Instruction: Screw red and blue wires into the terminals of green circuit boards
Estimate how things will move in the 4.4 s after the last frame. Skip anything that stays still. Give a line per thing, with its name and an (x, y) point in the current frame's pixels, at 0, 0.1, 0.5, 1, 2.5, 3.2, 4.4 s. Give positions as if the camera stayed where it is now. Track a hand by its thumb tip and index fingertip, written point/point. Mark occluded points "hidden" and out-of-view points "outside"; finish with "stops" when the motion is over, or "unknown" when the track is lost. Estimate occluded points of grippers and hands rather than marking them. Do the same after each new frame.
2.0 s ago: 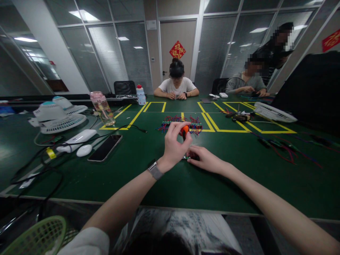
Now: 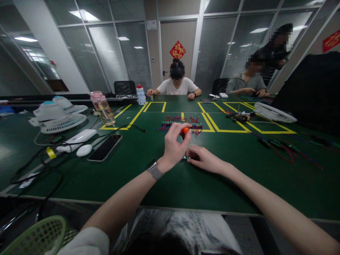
left hand: (189, 131)/(192, 129) (189, 131)/(192, 128) (189, 133)/(193, 124) (187, 137)/(193, 120) (187, 133)/(193, 124) stops

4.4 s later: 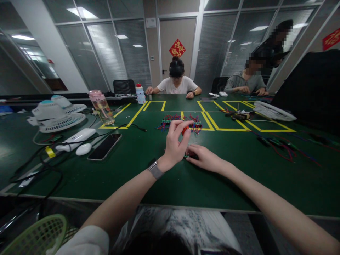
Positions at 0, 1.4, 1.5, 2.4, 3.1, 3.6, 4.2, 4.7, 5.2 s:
right hand: (187, 159)/(187, 157) (185, 161)/(179, 148) (185, 161)/(179, 148) (185, 161)/(178, 155) (185, 161)/(181, 157) stops

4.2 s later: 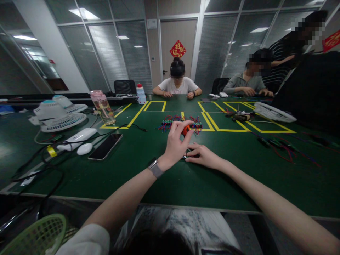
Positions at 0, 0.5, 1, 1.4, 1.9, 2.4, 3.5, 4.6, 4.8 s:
orange and black screwdriver: (186, 130) (188, 130) (186, 131) (187, 133) (187, 133) (188, 130) (186, 129) (177, 126) (173, 122)
left hand: (192, 130)/(194, 123) (192, 130)/(196, 123) (186, 128)/(191, 123) (186, 127)/(192, 118) (186, 127)/(192, 118) (190, 129)/(194, 118) (190, 130)/(193, 119) (178, 122)/(177, 113) (175, 122)/(176, 111)
right hand: (186, 161)/(181, 156) (186, 161)/(182, 157) (186, 160)/(182, 156) (186, 160)/(182, 157) (186, 160)/(186, 155) (187, 160)/(187, 159) (187, 159)/(190, 158) (188, 150)/(189, 152) (191, 146)/(190, 148)

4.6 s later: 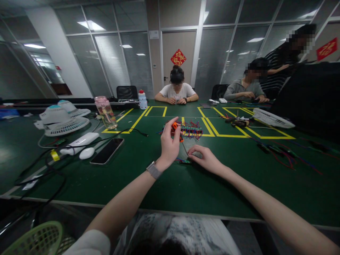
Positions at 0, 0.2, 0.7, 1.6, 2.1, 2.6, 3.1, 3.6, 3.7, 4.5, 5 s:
orange and black screwdriver: (178, 132) (173, 128) (182, 153) (182, 151) (182, 151) (182, 152) (183, 150) (185, 152) (185, 152) (191, 160) (193, 161)
green circuit board with red and blue wires: (185, 161) (185, 161) (191, 162) (189, 161) (187, 158) (190, 160) (191, 159) (248, 148) (255, 147) (261, 144) (259, 139)
left hand: (178, 128)/(177, 119) (175, 128)/(177, 117) (188, 164)/(186, 158) (186, 158)/(184, 155) (184, 155)/(183, 154) (184, 154)/(184, 154) (186, 152)/(186, 153) (187, 155)/(187, 154) (187, 155)/(187, 155) (189, 160)/(191, 161) (192, 162)/(195, 160)
right hand: (189, 155)/(189, 157) (191, 152)/(190, 153) (193, 151)/(193, 153) (193, 152)/(193, 153) (189, 156)/(187, 157) (189, 162)/(185, 156) (197, 162)/(196, 161) (248, 150)/(253, 154) (254, 149)/(260, 153) (261, 144)/(268, 148) (254, 138)/(263, 143)

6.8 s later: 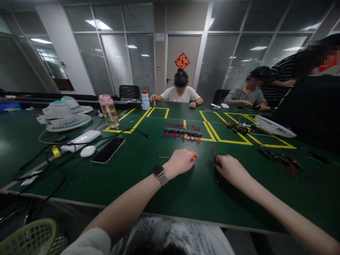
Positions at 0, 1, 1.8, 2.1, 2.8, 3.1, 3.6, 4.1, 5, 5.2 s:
orange and black screwdriver: (193, 159) (179, 141) (180, 142) (181, 143) (183, 145) (188, 140) (190, 139) (191, 142) (191, 144) (191, 145)
green circuit board with red and blue wires: (217, 161) (183, 167) (184, 167) (184, 166) (186, 166) (185, 166) (182, 166) (183, 167) (187, 168) (187, 167)
left hand: (193, 160)/(195, 159) (176, 129)/(180, 138) (177, 129)/(180, 140) (178, 131)/(182, 141) (180, 132)/(183, 142) (189, 132)/(194, 131) (197, 138)/(201, 134) stops
right hand: (217, 165)/(216, 167) (187, 169)/(183, 167) (187, 169)/(183, 166) (186, 169)/(183, 167) (186, 169)/(183, 166) (186, 169)/(183, 165) (186, 168)/(182, 167) (188, 169)/(183, 167) (193, 170)/(191, 169) (191, 170)/(192, 169)

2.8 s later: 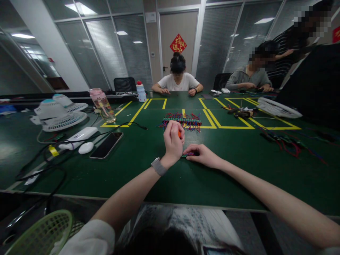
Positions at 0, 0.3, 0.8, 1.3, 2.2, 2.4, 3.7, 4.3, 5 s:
orange and black screwdriver: (180, 135) (185, 130) (188, 128) (188, 131) stops
left hand: (176, 121)/(181, 132) (186, 120)/(191, 119) (194, 126)/(199, 122) (192, 124)/(199, 118) (192, 124)/(198, 119) (193, 125)/(199, 121) (191, 125)/(197, 117) (190, 124)/(196, 120) (189, 124)/(196, 121)
right hand: (186, 158)/(182, 156) (186, 159)/(183, 155) (186, 157)/(182, 156) (187, 158)/(183, 156) (193, 159)/(191, 158) stops

